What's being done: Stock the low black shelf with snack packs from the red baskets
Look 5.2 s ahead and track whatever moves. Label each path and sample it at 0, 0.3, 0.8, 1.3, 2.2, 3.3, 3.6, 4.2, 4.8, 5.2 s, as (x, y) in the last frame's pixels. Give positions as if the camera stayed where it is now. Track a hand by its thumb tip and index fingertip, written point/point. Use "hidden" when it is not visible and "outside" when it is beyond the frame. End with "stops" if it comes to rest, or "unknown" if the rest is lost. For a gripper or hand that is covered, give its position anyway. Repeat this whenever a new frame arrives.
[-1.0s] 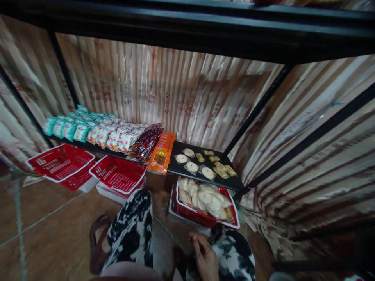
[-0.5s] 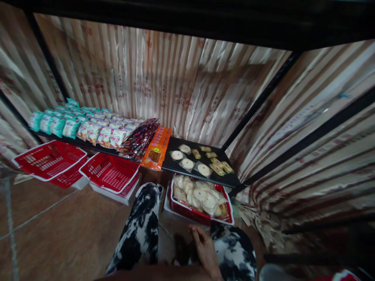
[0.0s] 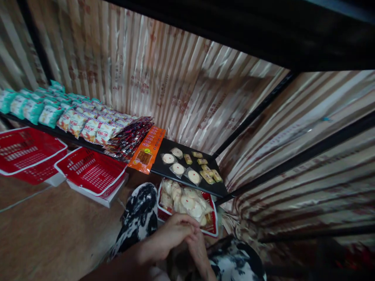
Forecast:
round white cake pack with red label: (178, 169) (178, 169) (182, 170) (187, 172) (200, 159) (175, 136) stops
left hand: (195, 232)/(199, 229) (183, 193)/(187, 187) (179, 178)/(180, 177) (184, 168)/(185, 169) (201, 156)/(201, 158) (177, 144)/(177, 140) (175, 145)/(174, 141) (176, 145)/(175, 142) (177, 149)/(177, 149) (178, 152)/(178, 150)

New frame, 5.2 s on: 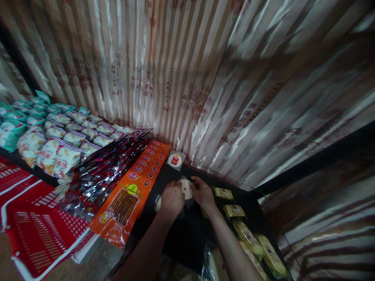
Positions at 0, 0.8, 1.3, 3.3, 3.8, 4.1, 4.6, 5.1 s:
round white cake pack with red label: (185, 189) (183, 173) (176, 169) (174, 164) stops
round white cake pack with red label: (160, 205) (160, 205) (160, 205) (160, 205) (170, 207) (174, 206) (181, 183) (178, 171)
left hand: (182, 194)/(183, 188) (173, 173)/(177, 174) (172, 172)/(168, 167) (171, 175)/(174, 172) (167, 201)/(169, 195) (171, 202)/(174, 196) unknown
right hand: (192, 183)/(190, 178) (187, 176)/(186, 175) (179, 171)/(179, 173) (184, 175)/(183, 174) (175, 210)/(177, 193) (181, 201)/(181, 193) (192, 178)/(190, 181) (185, 176)/(186, 176)

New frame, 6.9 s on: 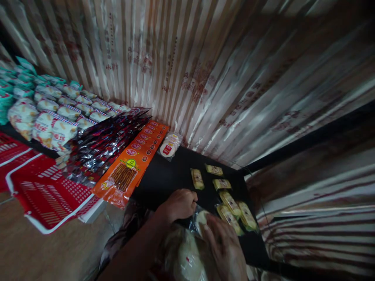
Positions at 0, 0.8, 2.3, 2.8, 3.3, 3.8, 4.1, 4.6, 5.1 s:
round white cake pack with red label: (203, 222) (197, 197) (166, 154) stops
round white cake pack with red label: hidden hidden hidden hidden hidden (187, 273) (187, 266) (196, 261) (186, 251)
left hand: (194, 203)/(198, 204) (187, 176)/(188, 185) (168, 156)/(170, 155) (173, 164)/(177, 162) unknown
right hand: (205, 229)/(206, 217) (202, 197)/(203, 193) (171, 156)/(174, 157) (190, 207)/(189, 203) outside/(200, 262) (201, 275)/(194, 262) (197, 269)/(194, 252) (216, 278)/(209, 275) (207, 263)/(199, 255)

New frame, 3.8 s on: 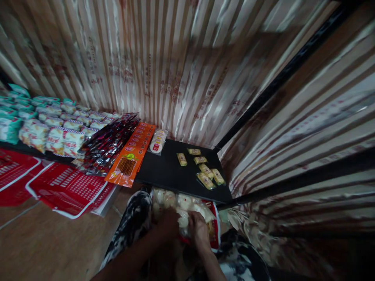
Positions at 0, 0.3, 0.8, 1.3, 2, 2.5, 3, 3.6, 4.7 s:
round white cake pack with red label: (183, 218) (182, 214) (185, 204) (177, 194) (160, 162) (155, 153) stops
left hand: (175, 226)/(180, 220) (176, 233)/(181, 224) (173, 220)/(174, 200) (168, 193)/(169, 191) (154, 165)/(155, 154) (157, 163)/(158, 154) (156, 162)/(157, 153) (175, 198)/(180, 199) (177, 222)/(181, 213)
right hand: (192, 217)/(188, 213) (189, 215)/(187, 207) (197, 208)/(194, 210) (186, 192)/(184, 195) (161, 163)/(161, 166) (159, 152)/(159, 155) (161, 152)/(163, 153) (186, 205)/(185, 204) (187, 213)/(184, 207)

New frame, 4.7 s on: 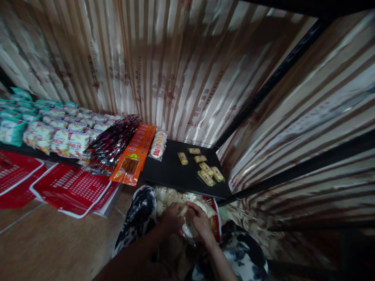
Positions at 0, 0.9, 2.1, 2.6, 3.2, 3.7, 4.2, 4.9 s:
round white cake pack with red label: (185, 211) (175, 179) (157, 157) stops
round white cake pack with red label: hidden hidden hidden hidden (187, 221) (188, 225) (189, 210) (170, 186)
left hand: (181, 218)/(184, 210) (169, 175)/(168, 172) (156, 166)/(158, 157) (157, 166)/(158, 158) (181, 221)/(187, 218) unknown
right hand: (190, 209)/(187, 204) (177, 182)/(179, 183) (159, 157)/(161, 158) (161, 158)/(164, 158) (191, 222)/(192, 217) (194, 228)/(194, 219) (197, 212)/(201, 200) (178, 181)/(176, 181)

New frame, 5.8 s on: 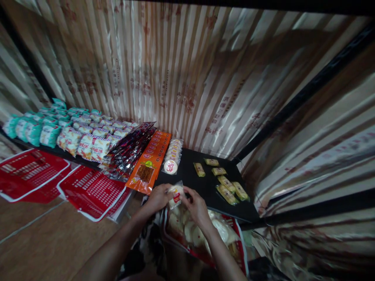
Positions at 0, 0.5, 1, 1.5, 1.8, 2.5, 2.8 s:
round white cake pack with red label: (176, 196) (173, 177) (169, 174) stops
round white cake pack with red label: hidden hidden hidden hidden (189, 225) (189, 223) (196, 220)
left hand: (172, 194)/(174, 191) (167, 178)/(167, 168) (168, 182)/(171, 175) (179, 203)/(185, 201) (183, 220)/(184, 210) (183, 215)/(185, 215) (189, 220)/(193, 224)
right hand: (183, 195)/(182, 188) (177, 176)/(178, 180) (175, 173)/(175, 174) (193, 202)/(190, 200) (195, 226)/(193, 220) (196, 218)/(193, 211) (205, 218)/(201, 215)

